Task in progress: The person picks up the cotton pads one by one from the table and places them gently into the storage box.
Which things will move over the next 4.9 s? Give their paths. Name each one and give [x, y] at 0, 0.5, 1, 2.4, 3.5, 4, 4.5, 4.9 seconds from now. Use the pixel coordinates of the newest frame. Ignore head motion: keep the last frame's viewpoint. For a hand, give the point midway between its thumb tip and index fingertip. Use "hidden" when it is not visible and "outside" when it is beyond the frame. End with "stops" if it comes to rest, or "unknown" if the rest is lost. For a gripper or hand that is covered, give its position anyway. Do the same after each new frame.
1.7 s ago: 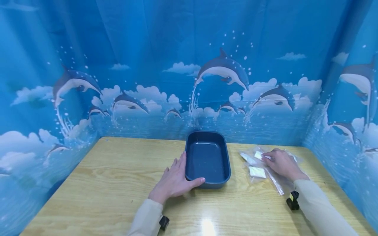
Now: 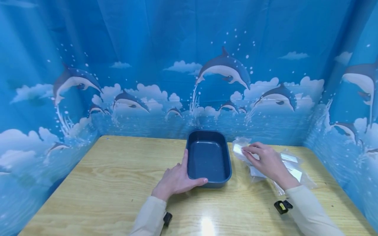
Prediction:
cotton pad in a clear zip bag: [240, 147] [229, 150] [217, 154] [210, 170] stops
right hand: [243, 152] [231, 155] [219, 158] [231, 159] [255, 151] [251, 158] [250, 161] [251, 161]

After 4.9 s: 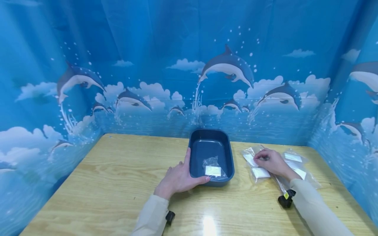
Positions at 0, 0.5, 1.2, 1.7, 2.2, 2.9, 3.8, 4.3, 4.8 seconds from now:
cotton pad in a clear zip bag: [250, 157] [251, 157] [248, 156] [242, 151] [230, 146] [214, 146] [206, 154] [207, 157] [209, 157]
right hand: [254, 160] [254, 159] [252, 156] [247, 151] [236, 148] [219, 149] [211, 156] [211, 156] [216, 154]

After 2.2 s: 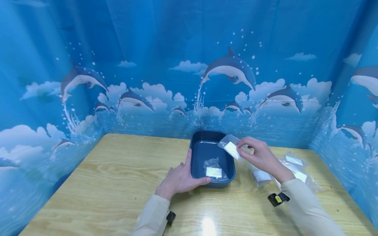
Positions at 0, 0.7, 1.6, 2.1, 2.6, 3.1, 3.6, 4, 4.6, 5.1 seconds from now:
cotton pad in a clear zip bag: [232, 147] [216, 147] [208, 155] [209, 158] stops
right hand: [237, 150] [221, 150] [212, 157] [213, 157] [217, 155] [228, 156] [238, 157] [247, 159] [259, 166] [262, 169]

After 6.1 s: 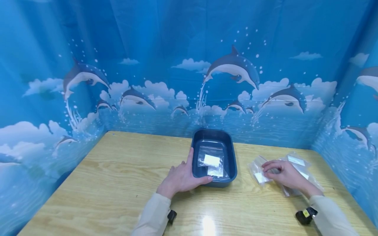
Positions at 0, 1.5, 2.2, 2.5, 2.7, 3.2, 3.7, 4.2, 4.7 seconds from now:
cotton pad in a clear zip bag: [260, 171] [247, 160] [230, 152] [221, 153] [217, 155] [209, 159] [205, 163] [208, 161] [210, 161]
right hand: [263, 174] [251, 160] [236, 155] [226, 156] [221, 157] [212, 162] [209, 166] [211, 160] [223, 154]

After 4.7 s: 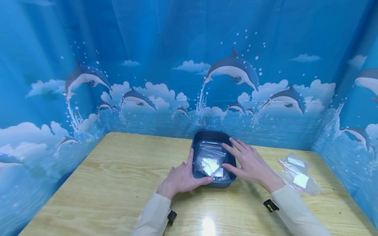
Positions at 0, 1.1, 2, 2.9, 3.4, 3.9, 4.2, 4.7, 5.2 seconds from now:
right hand: [223, 155] [248, 158] [283, 163] [301, 165] [295, 161] [293, 164] stops

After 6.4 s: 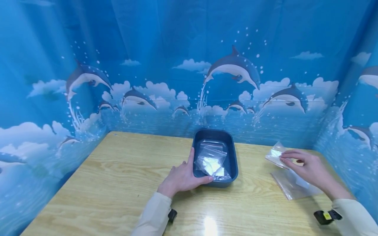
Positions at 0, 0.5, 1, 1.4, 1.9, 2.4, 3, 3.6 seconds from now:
cotton pad in a clear zip bag: [278, 155] [263, 152] [251, 149] [240, 146] [232, 143] [222, 142] [216, 144] [214, 144]
right hand: [280, 159] [267, 157] [255, 153] [245, 149] [236, 146] [226, 143] [221, 145] [218, 147]

